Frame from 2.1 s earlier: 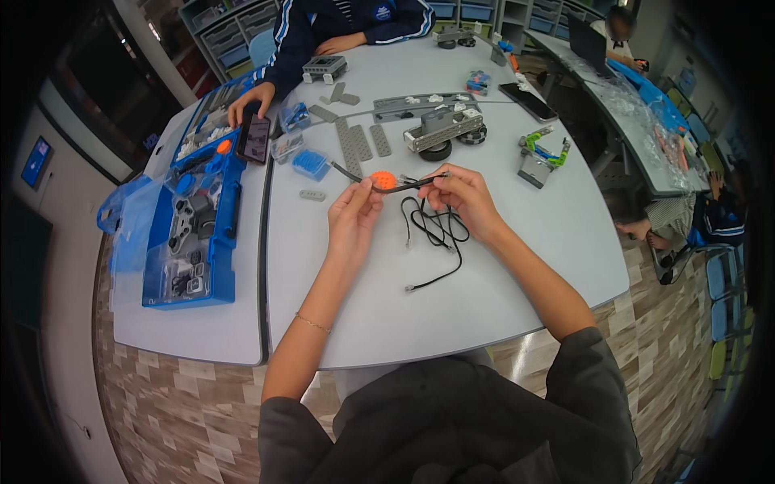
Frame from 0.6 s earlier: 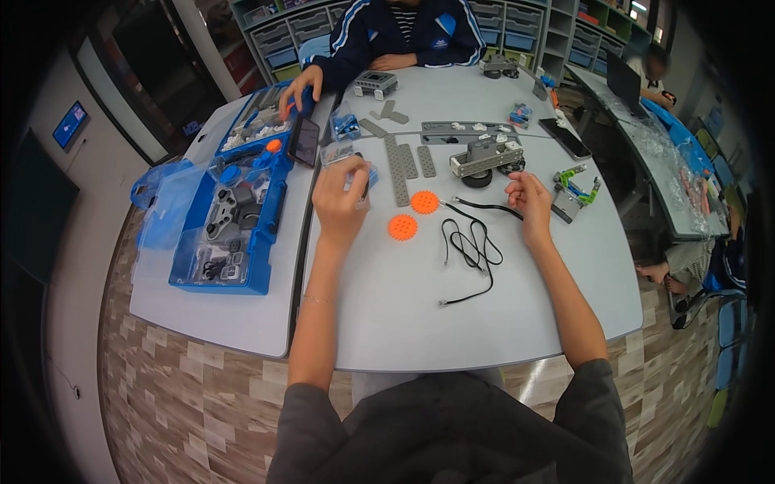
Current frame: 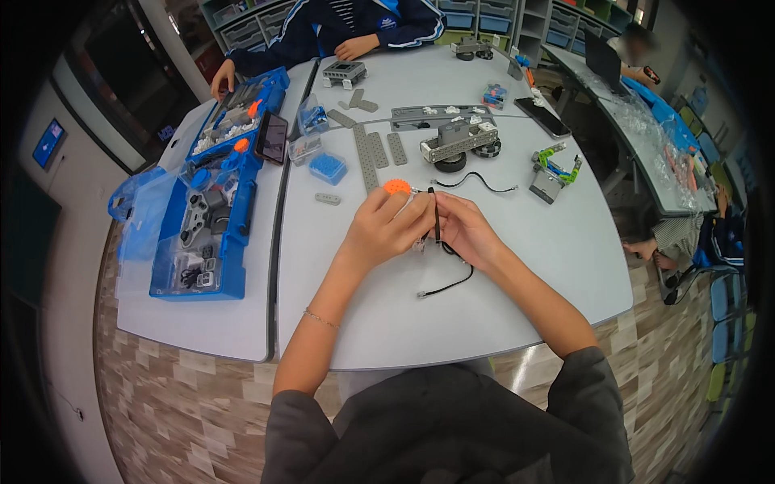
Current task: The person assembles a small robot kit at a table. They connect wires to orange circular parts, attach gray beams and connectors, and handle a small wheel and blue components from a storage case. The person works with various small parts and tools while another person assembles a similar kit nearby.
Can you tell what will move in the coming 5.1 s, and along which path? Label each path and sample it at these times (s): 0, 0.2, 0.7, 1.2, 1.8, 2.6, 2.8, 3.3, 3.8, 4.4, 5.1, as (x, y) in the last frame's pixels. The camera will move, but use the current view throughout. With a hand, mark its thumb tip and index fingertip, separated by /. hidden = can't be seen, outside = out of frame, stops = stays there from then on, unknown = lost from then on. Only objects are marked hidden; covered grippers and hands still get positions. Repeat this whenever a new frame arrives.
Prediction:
short black cable: (436, 214) (441, 218) (462, 197) (462, 198) (455, 193) (455, 192) (452, 193) (241, 189) (213, 199) (222, 187) hidden
left hand: (419, 210)/(424, 210) (429, 212)/(441, 207) (450, 210)/(427, 177) (456, 213)/(465, 219) (449, 213)/(455, 214) (442, 205)/(448, 212) (442, 207)/(443, 210) (227, 209)/(229, 197) (197, 214)/(197, 207) (210, 191)/(210, 184) (212, 154)/(212, 150)
right hand: (441, 190)/(413, 196) (447, 185)/(420, 191) (462, 169)/(447, 180) (473, 167)/(455, 178) (465, 169)/(446, 177) (472, 167)/(460, 171) (467, 169)/(457, 169) (457, 182)/(448, 182) (456, 184)/(449, 185) stops

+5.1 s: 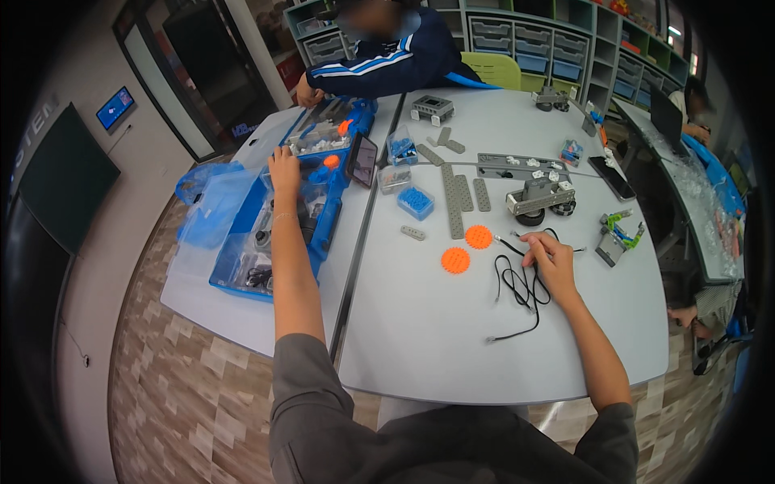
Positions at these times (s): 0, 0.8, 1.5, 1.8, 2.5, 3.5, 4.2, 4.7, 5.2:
orange gear: (478, 237) (478, 237) (490, 247) (490, 252) (490, 263) (501, 256) stops
long wide gray plate: (452, 201) (452, 201) (452, 201) (452, 201) (452, 201) (452, 201) (453, 192) (452, 185) (454, 183)
left hand: (294, 163)/(295, 158) (414, 223)/(419, 196) (483, 257)/(488, 235) (484, 257)/(484, 247) (488, 261)/(495, 247) (457, 245)/(452, 230) (465, 226)/(462, 207) (466, 219)/(465, 205) (466, 217)/(469, 205)

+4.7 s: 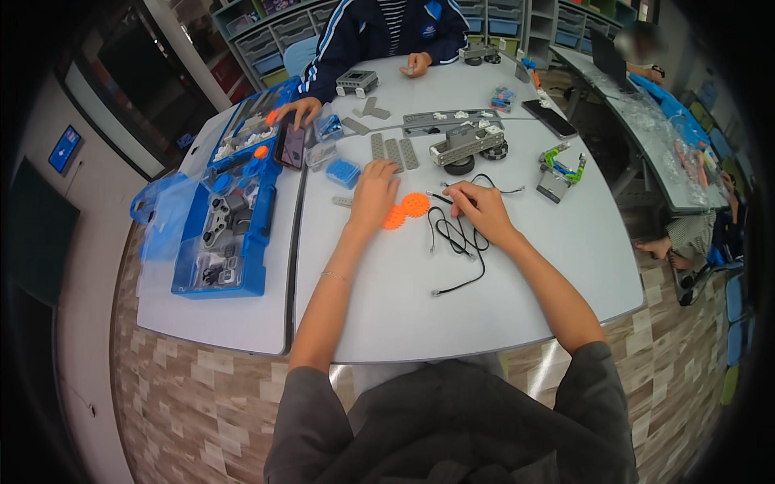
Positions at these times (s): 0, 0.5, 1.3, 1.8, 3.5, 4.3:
long thin gray beam: hidden hidden hidden hidden (407, 172) (381, 162)
long wide gray plate: (377, 150) (378, 148) (382, 163) (387, 161) stops
left hand: (398, 181)/(395, 167) (398, 179)/(399, 166) (382, 185)/(381, 178) (391, 186)/(387, 178) (399, 185)/(392, 177) (361, 166)/(359, 166)

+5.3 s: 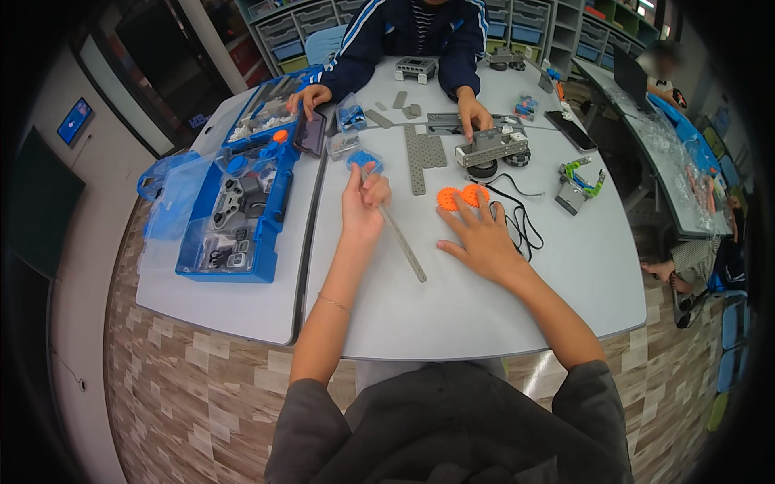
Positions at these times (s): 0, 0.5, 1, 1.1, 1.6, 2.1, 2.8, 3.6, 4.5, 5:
long tangled black cable: (522, 231) (536, 242) (532, 233) stops
orange gear: (475, 195) (511, 204) stops
orange gear: (449, 198) (486, 198) stops
long thin gray beam: (398, 235) (407, 245) (414, 248) (414, 248) (415, 250) (417, 248) (418, 247) (421, 247) (428, 246) (428, 247)
left hand: (349, 163)/(368, 163) (362, 178)/(383, 174) (398, 179)/(420, 187) (398, 179)/(420, 187) (401, 179)/(423, 188) (405, 179)/(426, 189) (400, 183)/(426, 185) (393, 178)/(429, 180) (393, 176)/(423, 175) (403, 177)/(430, 179)
right hand: (439, 246)/(444, 208) (446, 242)/(466, 199) (429, 266)/(431, 226) (429, 266)/(431, 227) (449, 239)/(448, 219) (535, 123)/(530, 120) (513, 123)/(511, 117) (529, 96)/(526, 91) (421, 188)/(419, 179) (426, 192)/(423, 182)

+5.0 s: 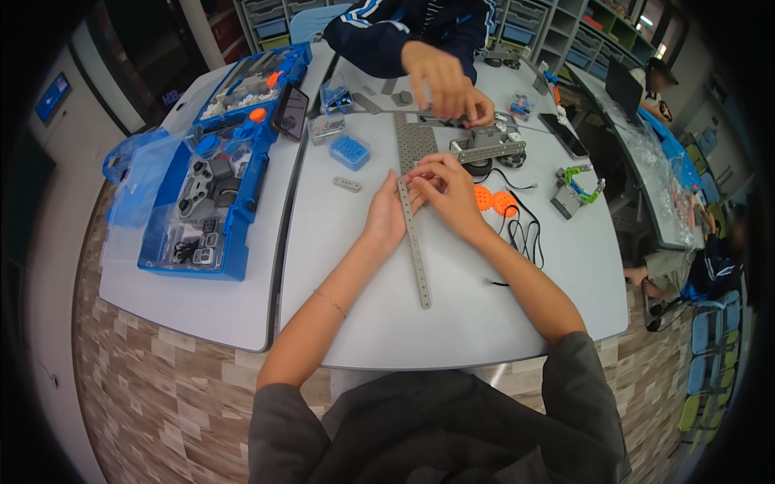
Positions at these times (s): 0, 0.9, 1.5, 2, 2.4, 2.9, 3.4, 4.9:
long thin gray beam: (413, 244) (415, 246) (417, 250) (419, 248) (414, 252) (405, 246) (400, 246) (421, 221)
left hand: (392, 169)/(420, 172) (399, 172)/(425, 176) (402, 177)/(424, 178) (418, 183)/(433, 175) (425, 184)/(439, 184) (429, 192)/(439, 195) (432, 195)/(441, 197) (436, 203)/(440, 217)
right hand: (417, 187)/(413, 175) (417, 183)/(413, 179) (417, 189)/(418, 182) (426, 190)/(425, 180) (438, 192)/(437, 183) (449, 192)/(447, 190) (447, 196)/(447, 196) (445, 204)/(447, 203)

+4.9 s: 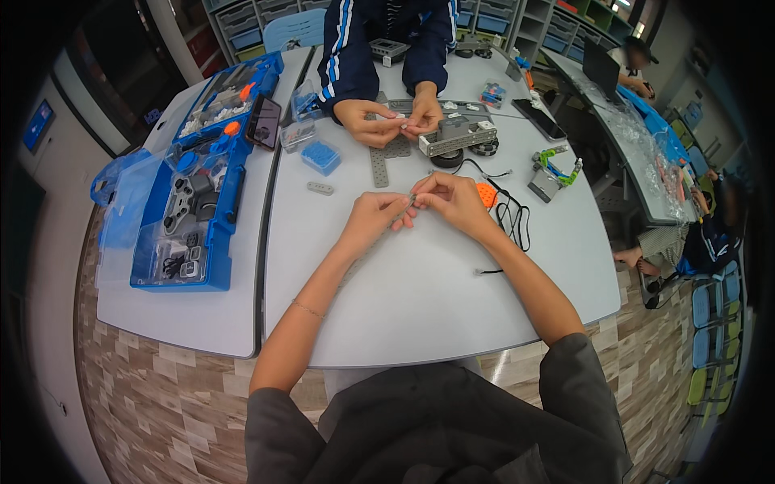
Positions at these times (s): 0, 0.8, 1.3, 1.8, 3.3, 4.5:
long thin gray beam: (396, 218) (372, 246) (372, 247) (368, 251) (374, 182) (346, 187)
left hand: (409, 199)/(415, 212) (406, 196)/(415, 210) (406, 197)/(415, 211) (410, 198)/(415, 212) (396, 181)/(397, 175) (380, 176)/(383, 166)
right hand: (419, 199)/(421, 198) (418, 196)/(418, 194) (419, 197)/(418, 194) (418, 194)/(418, 190) (426, 171)/(428, 160) (429, 172)/(430, 168)

